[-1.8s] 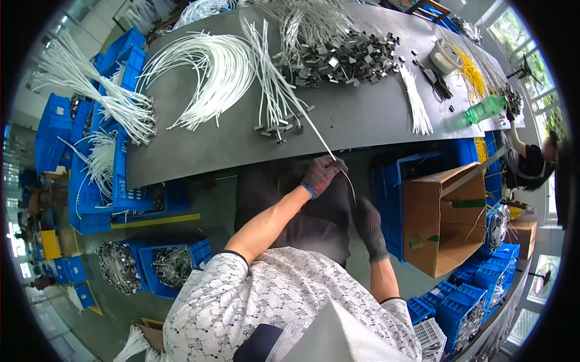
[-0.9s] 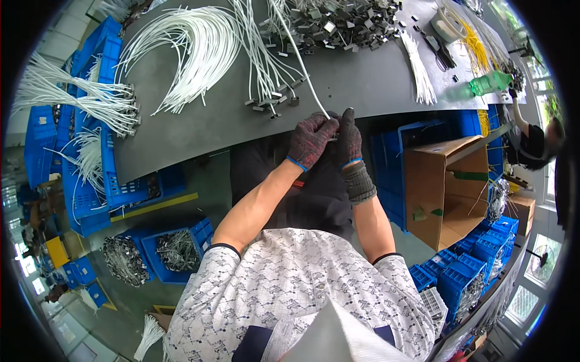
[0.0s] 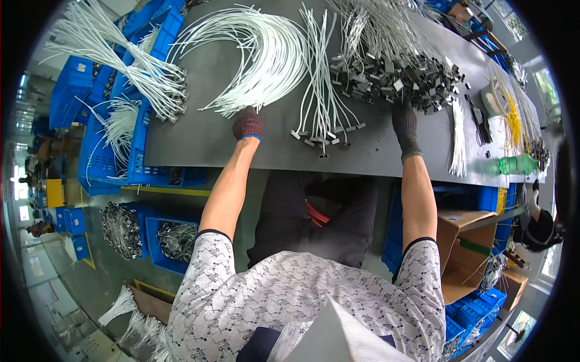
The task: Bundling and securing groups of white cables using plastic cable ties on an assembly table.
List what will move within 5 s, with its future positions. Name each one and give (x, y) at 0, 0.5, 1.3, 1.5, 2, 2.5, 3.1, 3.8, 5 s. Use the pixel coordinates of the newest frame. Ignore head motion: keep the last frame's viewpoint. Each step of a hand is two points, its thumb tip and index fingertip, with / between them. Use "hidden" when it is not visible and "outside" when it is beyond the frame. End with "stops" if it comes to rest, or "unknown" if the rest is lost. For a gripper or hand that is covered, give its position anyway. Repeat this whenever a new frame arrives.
white cable sleeve: hidden (255, 97) (353, 87) (348, 119) (318, 73) (326, 82) (359, 115) (368, 112) hidden
thin wire with metal end: hidden (409, 134) (387, 166) (369, 169) (354, 188) (357, 194) (366, 206) (374, 137) hidden
left hand: (260, 111)/(253, 114) (232, 134)/(236, 134) (357, 126)/(360, 126) (378, 166)/(376, 165) (333, 102)/(335, 105) (337, 116)/(337, 116) (372, 197)/(369, 195) (378, 188)/(381, 187) (261, 107)/(258, 107)
right hand: (395, 104)/(398, 96) (398, 183)/(395, 184) (370, 247)/(368, 245) (375, 247)/(372, 244) (370, 258)/(369, 256) (373, 265)/(372, 263) (372, 265)/(371, 261) (376, 193)/(386, 177) (403, 117)/(410, 115)

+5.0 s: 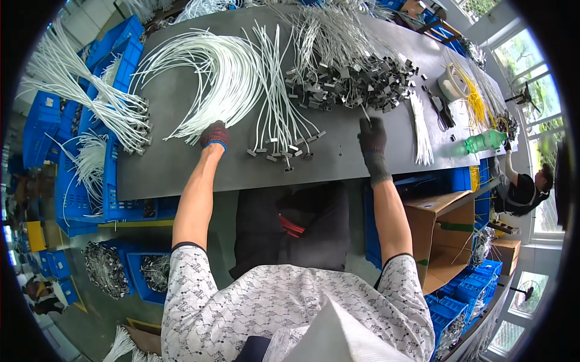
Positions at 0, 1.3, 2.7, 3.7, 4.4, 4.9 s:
white cable sleeve: hidden (316, 109) (297, 103) (291, 102) (299, 94) hidden
thin wire with metal end: (363, 109) (346, 166) (343, 200) (327, 186) (306, 115) hidden
left hand: (223, 129)/(220, 130) (349, 148)/(350, 149) (324, 142)/(327, 142) (320, 149)/(327, 153) (319, 151)/(315, 151) (225, 129)/(220, 127)
right hand: (361, 119)/(368, 116) (358, 244)/(356, 243) (357, 265)/(355, 263) (349, 212)/(340, 218) (346, 165)/(341, 160) (340, 104)/(343, 105)

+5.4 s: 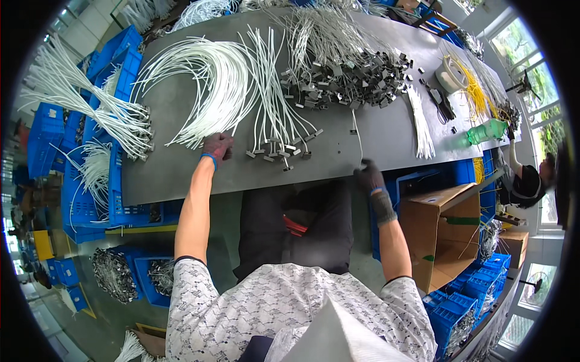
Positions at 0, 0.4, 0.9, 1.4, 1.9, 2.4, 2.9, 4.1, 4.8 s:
white cable sleeve: (240, 118) (272, 124) (306, 104) (275, 98) (335, 123) (315, 118) (306, 109) (292, 84) hidden
thin wire with metal end: (356, 127) (351, 197) (345, 180) (336, 194) (349, 213) (338, 175) (316, 135) (297, 106) hidden
left hand: (230, 140)/(228, 139) (274, 161)/(277, 157) (341, 136)/(343, 134) (313, 122)/(315, 126) (350, 200)/(348, 200) (343, 178)/(344, 177) (326, 163)/(330, 164) (292, 127)/(292, 125) (231, 128)/(231, 126)
right hand: (357, 171)/(364, 162) (362, 276)/(361, 275) (359, 255)/(358, 254) (355, 266)/(354, 264) (357, 272)/(354, 268) (353, 213)/(348, 214) (331, 177)/(333, 165) (309, 139)/(297, 142) (334, 127)/(338, 126)

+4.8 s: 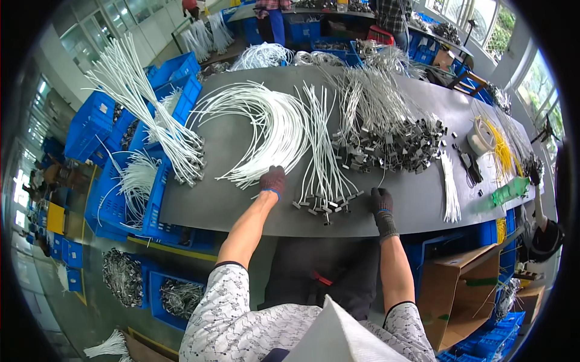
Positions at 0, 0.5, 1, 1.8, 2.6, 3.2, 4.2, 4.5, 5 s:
white cable sleeve: hidden (297, 177) (356, 197) (322, 162) (369, 174) (341, 165) hidden hidden hidden
thin wire with metal end: (383, 172) (391, 200) (384, 237) (362, 253) (376, 223) (348, 191) hidden hidden hidden
white cable sleeve: hidden hidden hidden hidden hidden hidden (271, 172) (290, 171) (358, 165)
thin wire with metal end: hidden hidden hidden hidden hidden hidden (395, 191) (383, 248) (362, 254)
left hand: (279, 177)/(279, 174) (284, 201)/(285, 201) (373, 241)/(375, 240) (349, 194)/(351, 194) (381, 244)/(382, 245) (357, 219)/(357, 221) (263, 194)/(261, 197) (288, 209)/(289, 210) (365, 204)/(366, 202)
right hand: (372, 189)/(375, 188) (383, 265)/(384, 261) (372, 314)/(371, 313) (370, 318)/(369, 318) (380, 277)/(377, 276) (375, 231)/(365, 228) (387, 243)/(388, 242) (378, 324)/(379, 324) (372, 301)/(371, 299)

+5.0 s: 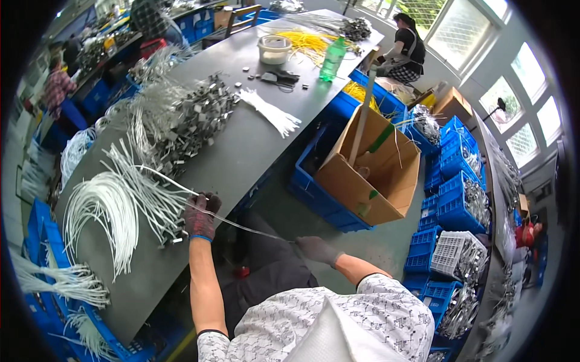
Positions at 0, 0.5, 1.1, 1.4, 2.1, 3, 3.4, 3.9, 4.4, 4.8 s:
bundle of white sleeved cables with metal ends: (148, 195) (148, 195) (148, 195) (148, 195) (148, 195) (150, 204) (152, 201) (155, 198) (158, 208) (160, 204)
white cable sleeve: (166, 177) (135, 193) (177, 190) (163, 170) (151, 175) hidden hidden hidden hidden hidden
thin wire with metal end: (245, 228) (238, 225) (226, 216) (191, 195) (170, 189) hidden hidden hidden hidden hidden
left hand: (199, 196)/(199, 194) (167, 193)/(170, 192) (211, 205)/(215, 206) (216, 209)/(222, 211) (211, 224)/(211, 225) (161, 201)/(135, 210) (160, 205)/(155, 207) (163, 203)/(159, 204) (168, 205)/(159, 212) (167, 203)/(162, 209)
right hand: (302, 245)/(301, 244) (318, 253)/(316, 252) (283, 242)/(285, 240) (242, 236)/(240, 235) (221, 206)/(216, 217) (195, 209)/(191, 203) (206, 190)/(203, 184) stops

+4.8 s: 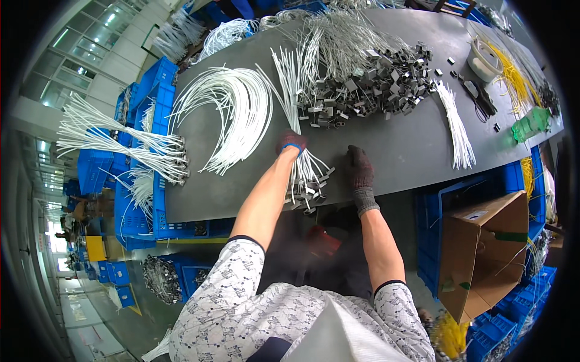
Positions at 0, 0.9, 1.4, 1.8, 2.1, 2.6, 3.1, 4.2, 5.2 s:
bundle of white sleeved cables with metal ends: (295, 134) (220, 152) (240, 109) (227, 100) (202, 116) (196, 143) (205, 133) (207, 138) (214, 137)
left hand: (303, 138)/(294, 138) (238, 162)/(237, 152) (246, 99)/(241, 95) (237, 95)/(224, 88) (211, 97)/(210, 98) (193, 120)/(197, 116) (212, 120)/(206, 109) (221, 123)/(224, 119) (229, 126)/(231, 125)
right hand: (349, 154)/(351, 147) (352, 155)/(353, 147) (393, 231)/(393, 227) (395, 268)/(394, 264) (412, 228)/(413, 223) (444, 164)/(447, 162) (438, 167)/(442, 165) (419, 167)/(426, 165) (411, 174)/(412, 174)

